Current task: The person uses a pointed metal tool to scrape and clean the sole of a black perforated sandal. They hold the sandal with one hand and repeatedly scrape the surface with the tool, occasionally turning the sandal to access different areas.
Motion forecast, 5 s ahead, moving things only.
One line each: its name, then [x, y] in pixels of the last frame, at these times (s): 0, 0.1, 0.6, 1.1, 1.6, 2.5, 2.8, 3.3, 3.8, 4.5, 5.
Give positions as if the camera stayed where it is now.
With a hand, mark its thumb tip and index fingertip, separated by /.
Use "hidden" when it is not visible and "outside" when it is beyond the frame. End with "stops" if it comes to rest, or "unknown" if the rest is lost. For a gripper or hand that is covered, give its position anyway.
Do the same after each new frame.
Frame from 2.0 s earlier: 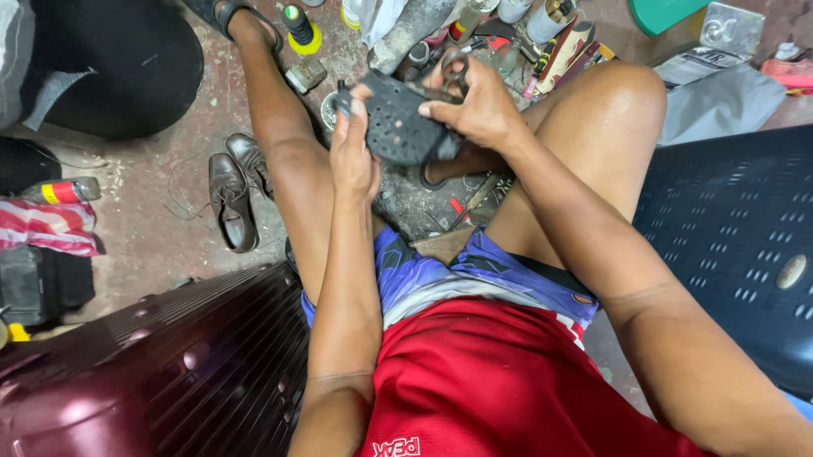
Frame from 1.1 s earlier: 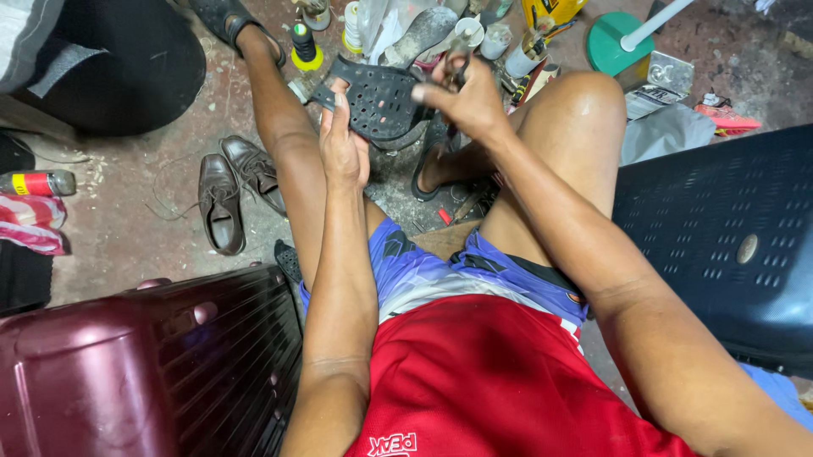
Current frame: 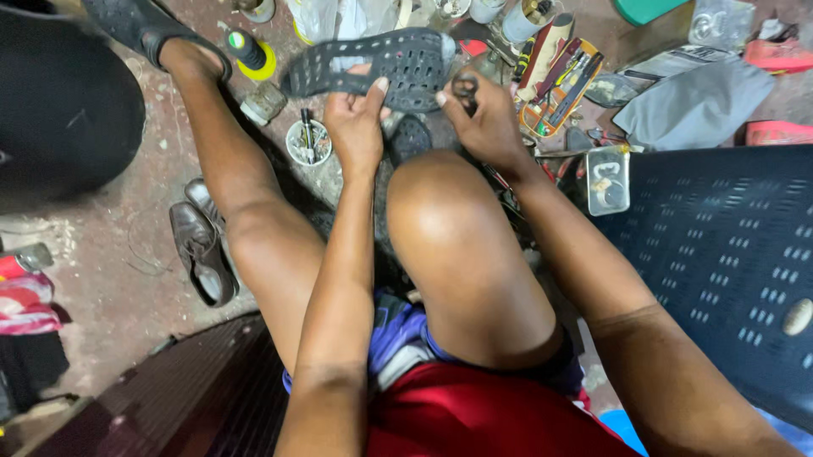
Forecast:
black perforated sandal sole: [375, 70] [377, 79] [376, 82] [413, 71] [428, 73] [429, 71] [428, 74] [436, 66] [433, 65] [443, 65] [444, 67]
metal scissors: [465, 91] [453, 100] [470, 73] [457, 39] [498, 86] [498, 90] [495, 87] [502, 90] [497, 92] [494, 100] [491, 112]
left hand: [383, 87]/[370, 74] [378, 90]/[364, 79] [378, 102]/[371, 91] [357, 72]/[344, 65] [414, 49]/[401, 51] [417, 47]/[402, 49] [417, 49]/[399, 50] [418, 45]/[402, 47] [418, 50]/[402, 49] [424, 51]/[409, 55] [424, 52]/[408, 56]
right hand: [439, 99]/[450, 101] [435, 100]/[445, 96] [439, 91]/[434, 47] [444, 60]/[444, 25] [447, 91]/[451, 74] [445, 96]/[446, 79] [440, 92]/[447, 74] [440, 98]/[453, 86] [441, 99]/[450, 88] [441, 102]/[448, 89] [438, 112]/[445, 103]

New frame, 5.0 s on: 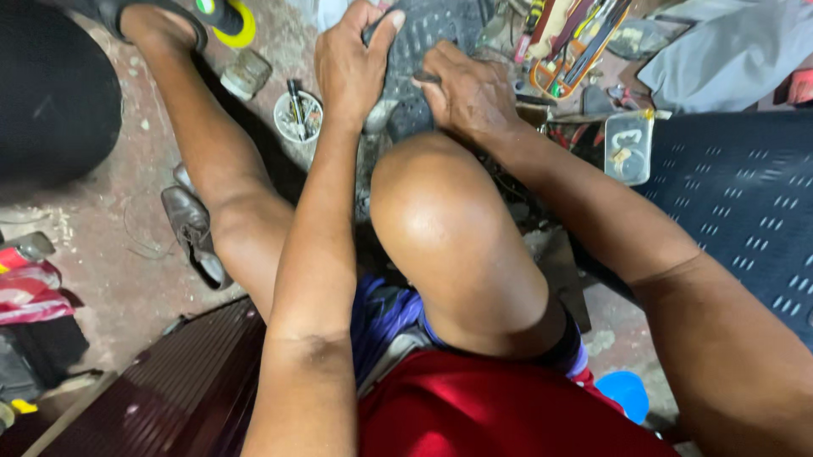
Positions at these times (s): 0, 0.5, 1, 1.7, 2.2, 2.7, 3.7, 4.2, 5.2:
black perforated sandal sole: [424, 38] [421, 40] [427, 43] [426, 50] [423, 53] [412, 61] [414, 64] [420, 60] [427, 58]
metal scissors: [483, 89] [487, 86] [491, 94] [491, 93] [489, 85] [486, 62] [491, 85] [497, 92] [496, 96]
left hand: [399, 22]/[381, 26] [400, 20]/[383, 26] [402, 22]/[384, 30] [399, 29]/[382, 38] [401, 28]/[383, 39] [390, 22]/[383, 34] [411, 28]/[391, 40] [411, 20]/[390, 32] [408, 23]/[386, 42]
right hand: [421, 93]/[428, 81] [426, 88]/[433, 76] [428, 102]/[435, 84] [423, 97]/[428, 81] [427, 77]/[434, 62] [422, 64]/[429, 47] [428, 84]/[438, 70] [436, 92]/[443, 80] [437, 99]/[443, 84]

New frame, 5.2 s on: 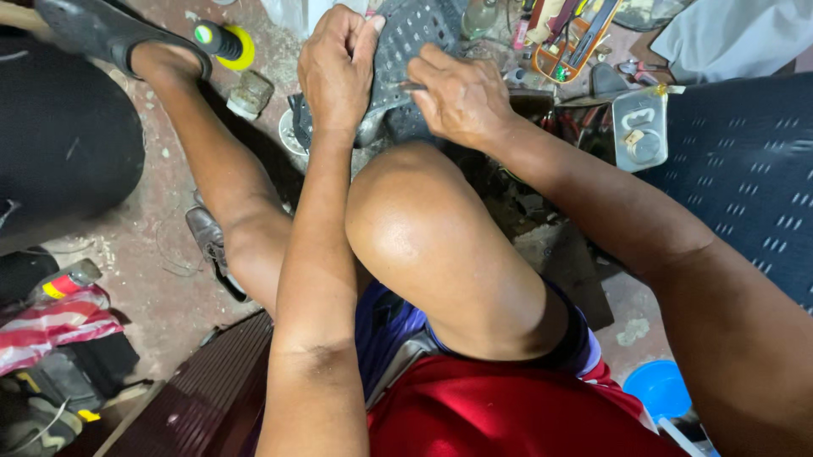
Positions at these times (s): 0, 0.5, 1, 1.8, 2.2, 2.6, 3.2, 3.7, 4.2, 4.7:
metal scissors: [475, 89] [474, 83] [473, 83] [483, 50] [481, 69] [478, 61] [476, 60] [465, 75] [468, 75] [473, 63]
right hand: [415, 99]/[419, 83] [415, 97]/[416, 87] [405, 93]/[413, 79] [404, 83]/[404, 68] [409, 86]/[415, 68] [400, 73]/[410, 57] [405, 79]/[415, 65] [410, 79]/[412, 65] [413, 85]/[415, 70] [408, 80]/[415, 63]

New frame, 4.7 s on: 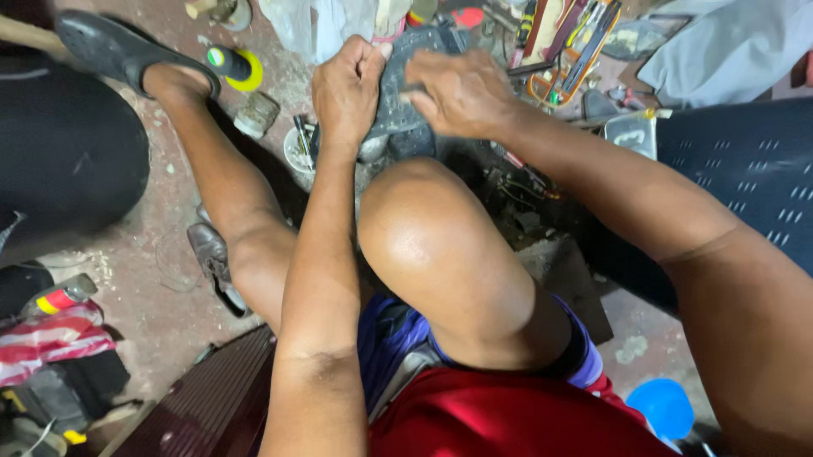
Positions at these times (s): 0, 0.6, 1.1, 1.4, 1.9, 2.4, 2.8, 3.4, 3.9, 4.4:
black perforated sandal sole: [400, 81] [399, 95] [400, 82] [402, 86] [401, 76] [365, 76] [329, 97] [288, 218] [278, 289] [297, 256]
metal scissors: [473, 80] [478, 71] [465, 89] [476, 92] [479, 76] [488, 81] [564, 95] [656, 214] [446, 297] [448, 226]
left hand: [385, 39]/[367, 61] [380, 57]/[371, 76] [380, 48]/[370, 66] [379, 53]/[369, 69] [379, 41]/[367, 61] [327, 61]/[327, 68] [294, 123]/[286, 92] [277, 259]/[221, 212] [287, 353]/[226, 310] [268, 258]/[266, 222]
right hand: [411, 96]/[417, 80] [408, 83]/[415, 64] [409, 97]/[413, 80] [413, 111]/[416, 96] [413, 83]/[421, 69] [461, 83]/[474, 89] [520, 97]/[534, 93] [654, 176]/[644, 152] [385, 314]/[407, 252] [365, 261]/[382, 192]

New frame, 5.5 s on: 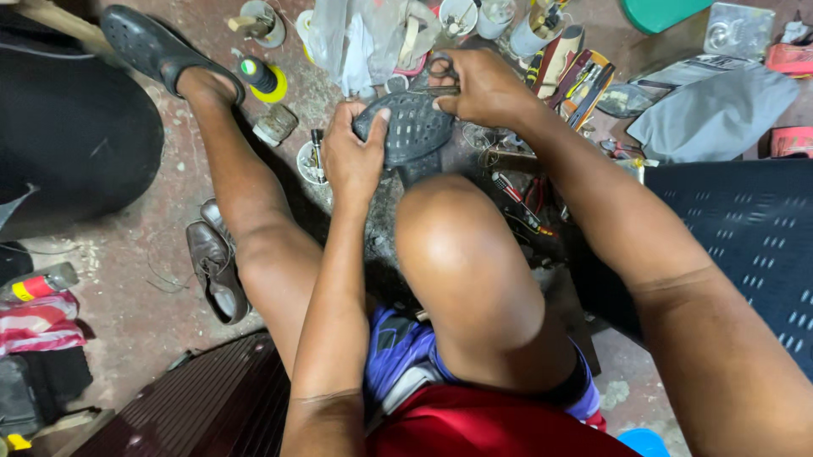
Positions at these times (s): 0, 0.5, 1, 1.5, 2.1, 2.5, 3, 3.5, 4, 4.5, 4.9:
black perforated sandal sole: [409, 126] [407, 128] [414, 132] [413, 132] [415, 132] [413, 136] [414, 136] [409, 132] [400, 133] stops
metal scissors: [438, 81] [483, 107] [491, 98] [491, 96] [445, 92] [485, 98] [447, 90] [486, 133] [443, 117] [426, 119] [431, 120]
left hand: [378, 116]/[362, 116] [384, 109]/[373, 107] [386, 113]/[378, 110] [388, 115]/[382, 115] [384, 117]/[378, 116] [385, 117]/[379, 116] [383, 119]/[377, 116] [378, 117]/[377, 113] [375, 111]/[374, 105] [395, 103]/[392, 96] [408, 93]/[402, 88]
right hand: [435, 107]/[438, 75] [432, 104]/[437, 90] [435, 109]/[435, 92] [433, 103]/[435, 80] [430, 105]/[433, 85] [429, 106]/[426, 83] [430, 108]/[432, 86] [423, 134]/[430, 119] [420, 129]/[427, 110] [423, 132]/[413, 117] [422, 135]/[410, 114]

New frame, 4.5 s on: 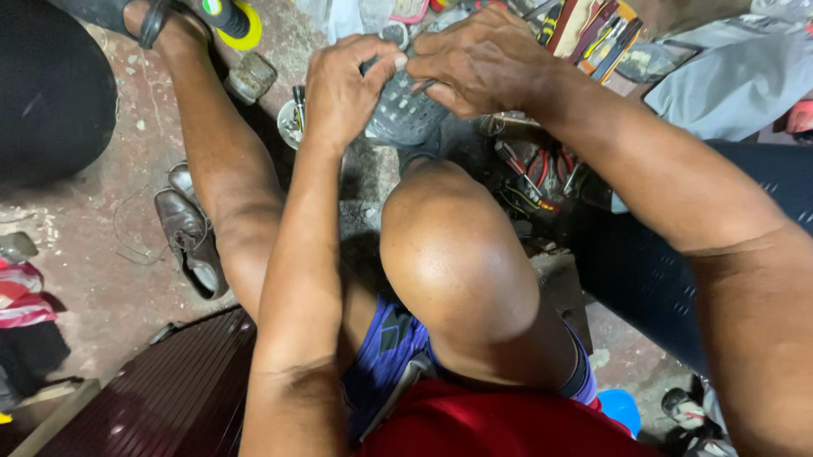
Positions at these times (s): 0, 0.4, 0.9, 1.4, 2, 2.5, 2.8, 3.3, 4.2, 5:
metal scissors: [438, 81] [444, 82] [461, 69] [436, 96] [465, 102] [482, 105] [438, 92] [441, 83] [424, 121] [432, 129]
left hand: [401, 58]/[398, 49] [420, 48]/[412, 41] [371, 50]/[370, 41] [348, 76]/[356, 59] [347, 72]/[352, 45] [376, 83]/[377, 80] [379, 77]/[381, 75] [378, 78]/[381, 79] [375, 80]/[381, 77] [392, 74]/[397, 69]
right hand: [433, 97]/[422, 77] [432, 100]/[419, 73] [435, 80]/[451, 71] [422, 101]/[431, 80] [411, 88]/[421, 68] [423, 87]/[438, 70] [420, 99]/[429, 80] [418, 97]/[430, 88] [406, 115]/[415, 105] [421, 136]/[421, 119]

